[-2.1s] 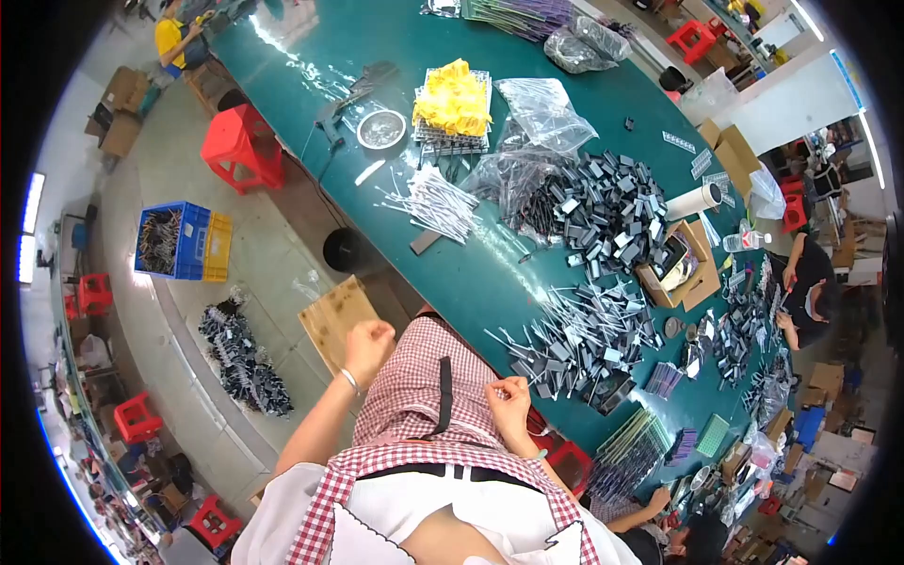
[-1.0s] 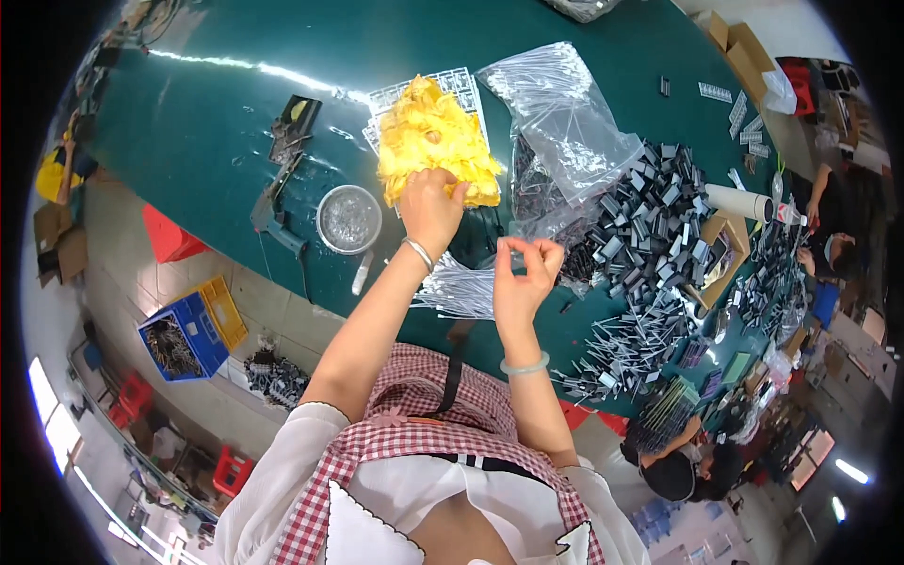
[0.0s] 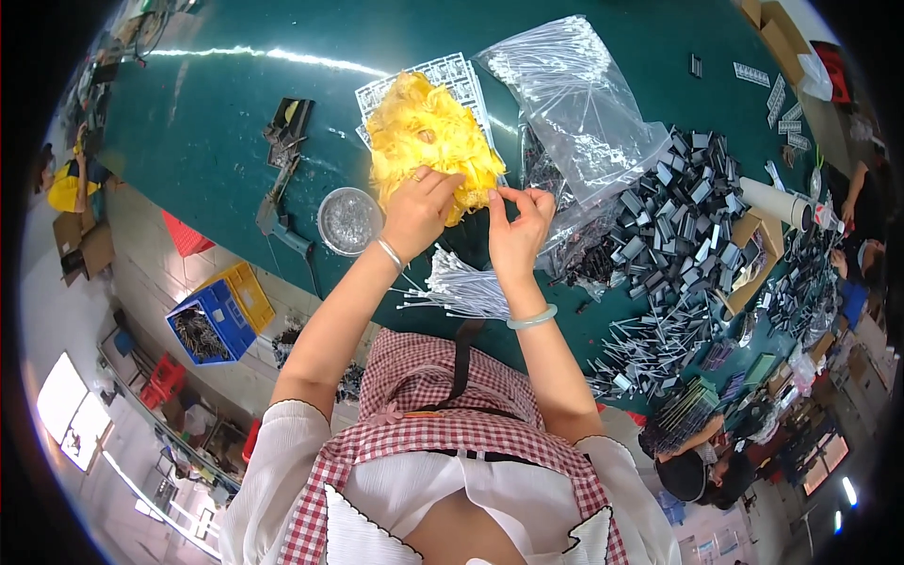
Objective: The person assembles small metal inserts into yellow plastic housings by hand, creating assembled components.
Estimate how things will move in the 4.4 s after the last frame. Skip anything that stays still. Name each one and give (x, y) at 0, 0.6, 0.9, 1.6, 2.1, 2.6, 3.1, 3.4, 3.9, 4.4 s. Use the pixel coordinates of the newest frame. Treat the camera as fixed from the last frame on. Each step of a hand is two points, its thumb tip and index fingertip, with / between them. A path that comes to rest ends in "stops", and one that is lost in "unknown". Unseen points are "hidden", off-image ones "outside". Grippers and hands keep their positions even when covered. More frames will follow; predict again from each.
left hand: (451, 194)/(459, 181) (449, 193)/(452, 185) (447, 198)/(455, 188) (448, 199)/(463, 184) (444, 192)/(453, 179) (444, 186)/(447, 169) (447, 187)/(451, 171) (442, 180)/(439, 162) (444, 165)/(437, 149) (452, 173)/(435, 159)
right hand: (494, 196)/(505, 194) (495, 197)/(506, 195) (495, 198)/(506, 196) (484, 202)/(505, 195) (476, 204)/(508, 192) (476, 201)/(507, 188) stops

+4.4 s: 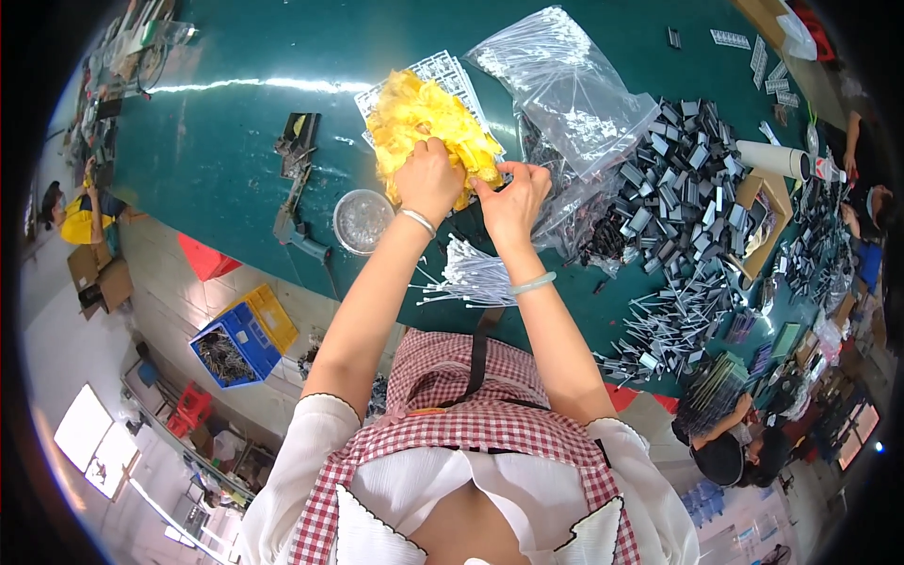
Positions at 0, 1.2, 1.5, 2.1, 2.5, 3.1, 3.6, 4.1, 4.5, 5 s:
yellow fruit piece: hidden hidden hidden hidden hidden hidden (422, 214) (447, 251) (465, 255) (468, 263)
left hand: (456, 166)/(439, 154) (440, 173)/(427, 162) (438, 178)/(429, 161) (437, 167)/(428, 178) (429, 188)/(430, 195) (424, 184)/(435, 170) (420, 230)/(414, 224) (434, 261)/(457, 248) (442, 266)/(442, 253) (452, 267)/(448, 258)

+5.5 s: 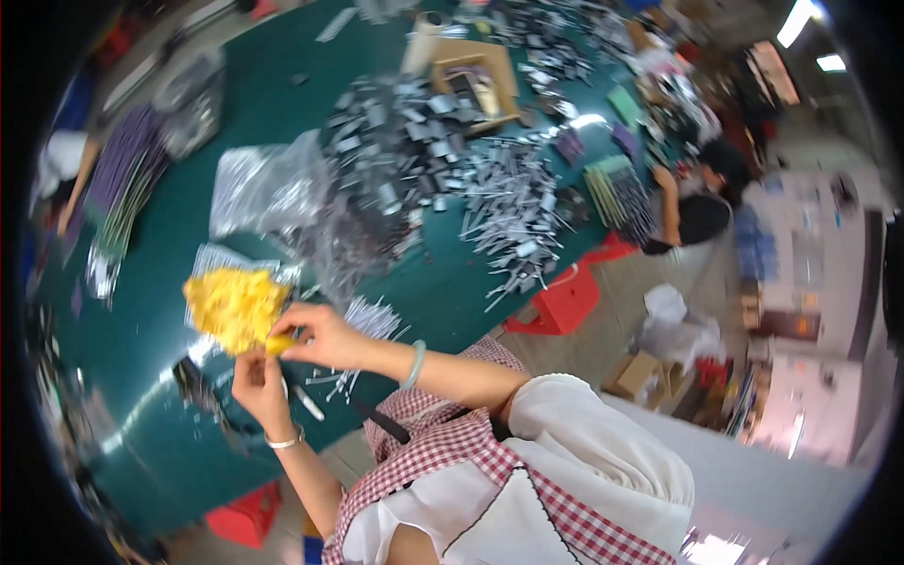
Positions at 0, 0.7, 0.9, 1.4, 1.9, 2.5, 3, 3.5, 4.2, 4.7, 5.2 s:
yellow fruit piece: (278, 343) (675, 181) (695, 191) (686, 188) (702, 192) (702, 186) hidden hidden hidden hidden hidden
left hand: (271, 352)/(268, 351) (223, 403)/(198, 394) (252, 411)/(228, 427) (282, 394)/(272, 408) (303, 309)/(286, 322) (314, 268)/(293, 282) (319, 402)/(300, 412) (320, 381)/(309, 381) (278, 343)/(265, 333) (270, 336)/(257, 323) (263, 333)/(257, 337)
right hand: (291, 351)/(279, 331) (676, 185)/(677, 180) (693, 189)/(695, 188) (685, 185)/(688, 186) (700, 188)/(701, 191) (705, 185)/(704, 189) (684, 163)/(677, 160) (535, 197)/(525, 187) (298, 330)/(282, 318) (286, 324)/(273, 313) (271, 328)/(267, 314)

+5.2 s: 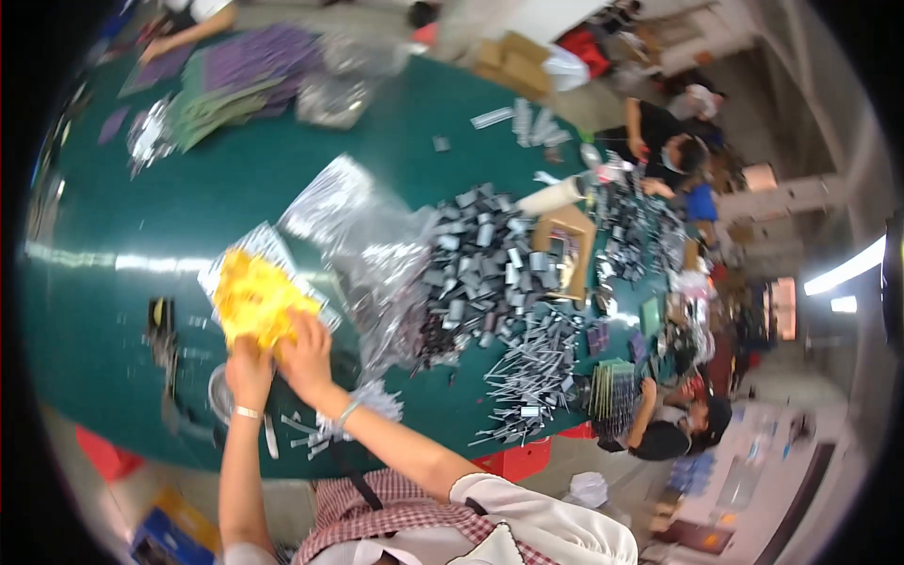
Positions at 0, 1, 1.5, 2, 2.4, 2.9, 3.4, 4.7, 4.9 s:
yellow fruit piece: hidden hidden (272, 362) (324, 346) (364, 344) (369, 354) (517, 325) (685, 226) (689, 219)
left hand: (268, 348)/(258, 345) (264, 330)/(262, 324) (277, 363)/(275, 374) (264, 358)/(269, 363) (351, 352)/(346, 346) (349, 353)/(345, 353) (235, 337)/(224, 314) (245, 401)/(231, 399) (269, 387)/(253, 404)
right hand: (282, 351)/(287, 337) (288, 340)/(292, 311) (283, 385)/(285, 352) (336, 358)/(324, 341) (367, 361)/(372, 334) (367, 373)/(383, 349) (519, 340)/(519, 327) (682, 226)/(681, 232) (685, 217)/(685, 223)

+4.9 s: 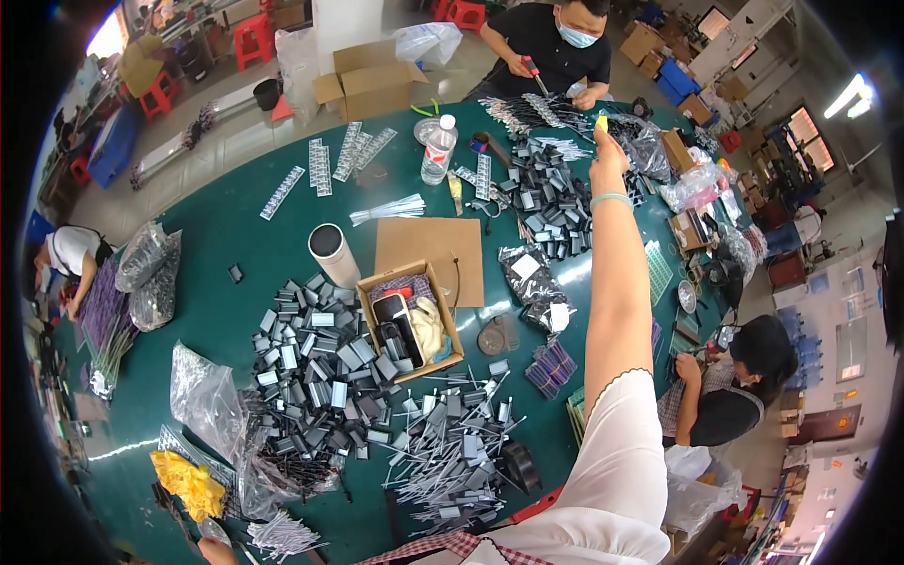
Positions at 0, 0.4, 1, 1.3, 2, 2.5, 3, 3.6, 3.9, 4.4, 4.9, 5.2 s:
yellow fruit piece: (602, 124) (602, 130) (604, 153) (586, 170) (249, 494) (228, 490) (212, 480) (211, 477) stops
left hand: (212, 529)/(214, 540) (186, 516)/(185, 523) (199, 524)/(188, 518) (205, 532)/(201, 532) (226, 512)/(218, 505) (230, 503)/(219, 494) (230, 492)/(222, 489) (230, 487)/(227, 489) (223, 489)/(220, 492) (219, 488)/(223, 490) (220, 486)/(223, 488) (228, 498)/(224, 501)
right hand: (593, 126)/(602, 133) (594, 132)/(602, 140) (588, 174)/(584, 162) (584, 176)/(575, 177) (255, 499)/(251, 494) (234, 498)/(231, 490) (218, 488)/(215, 481) (215, 483)/(214, 476) (203, 477)/(204, 473) stops

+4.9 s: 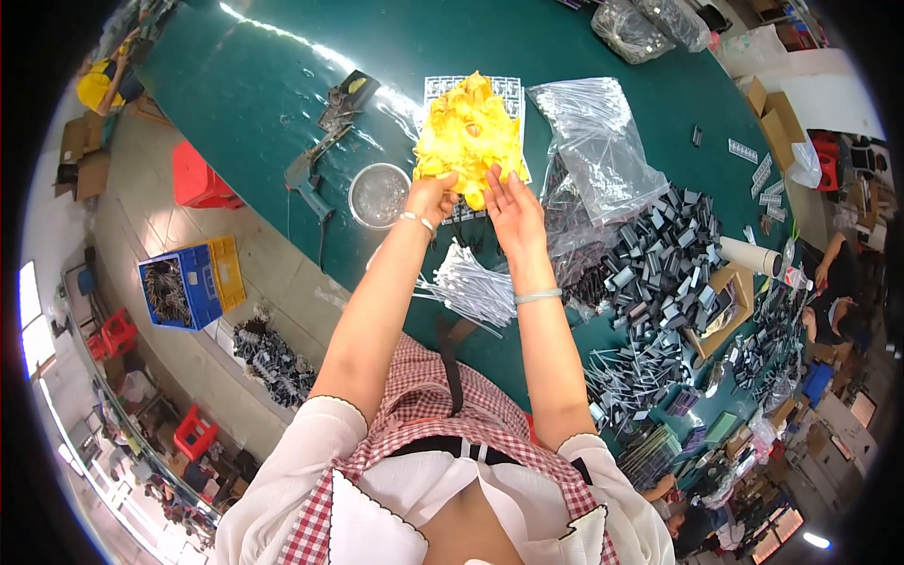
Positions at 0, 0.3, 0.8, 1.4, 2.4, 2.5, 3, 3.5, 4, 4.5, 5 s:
yellow fruit piece: (517, 172) (520, 176) (518, 177) (516, 178) (513, 184) (512, 184) (511, 184) (512, 185) (512, 185) (494, 196) (489, 184)
pale yellow fruit strip: hidden hidden hidden hidden hidden hidden hidden (449, 200) (447, 186) (426, 171) (459, 169)
left hand: (460, 174)/(457, 179) (466, 198)/(452, 192) (470, 192)/(460, 186) (459, 177)/(447, 182) (468, 195)/(457, 198) (469, 198)/(457, 197) (462, 208)/(452, 189) (443, 194)/(457, 193) (443, 178)/(454, 175) (431, 172)/(436, 172) (460, 175)/(460, 164)
right hand: (520, 178)/(512, 171) (516, 182)/(509, 176) (515, 183)/(506, 178) (514, 184)/(509, 182) (518, 189)/(507, 183) (519, 190)/(507, 183) (520, 188)/(506, 180) (524, 188)/(508, 179) (521, 190)/(507, 182) (503, 200)/(492, 191) (500, 197)/(488, 171)

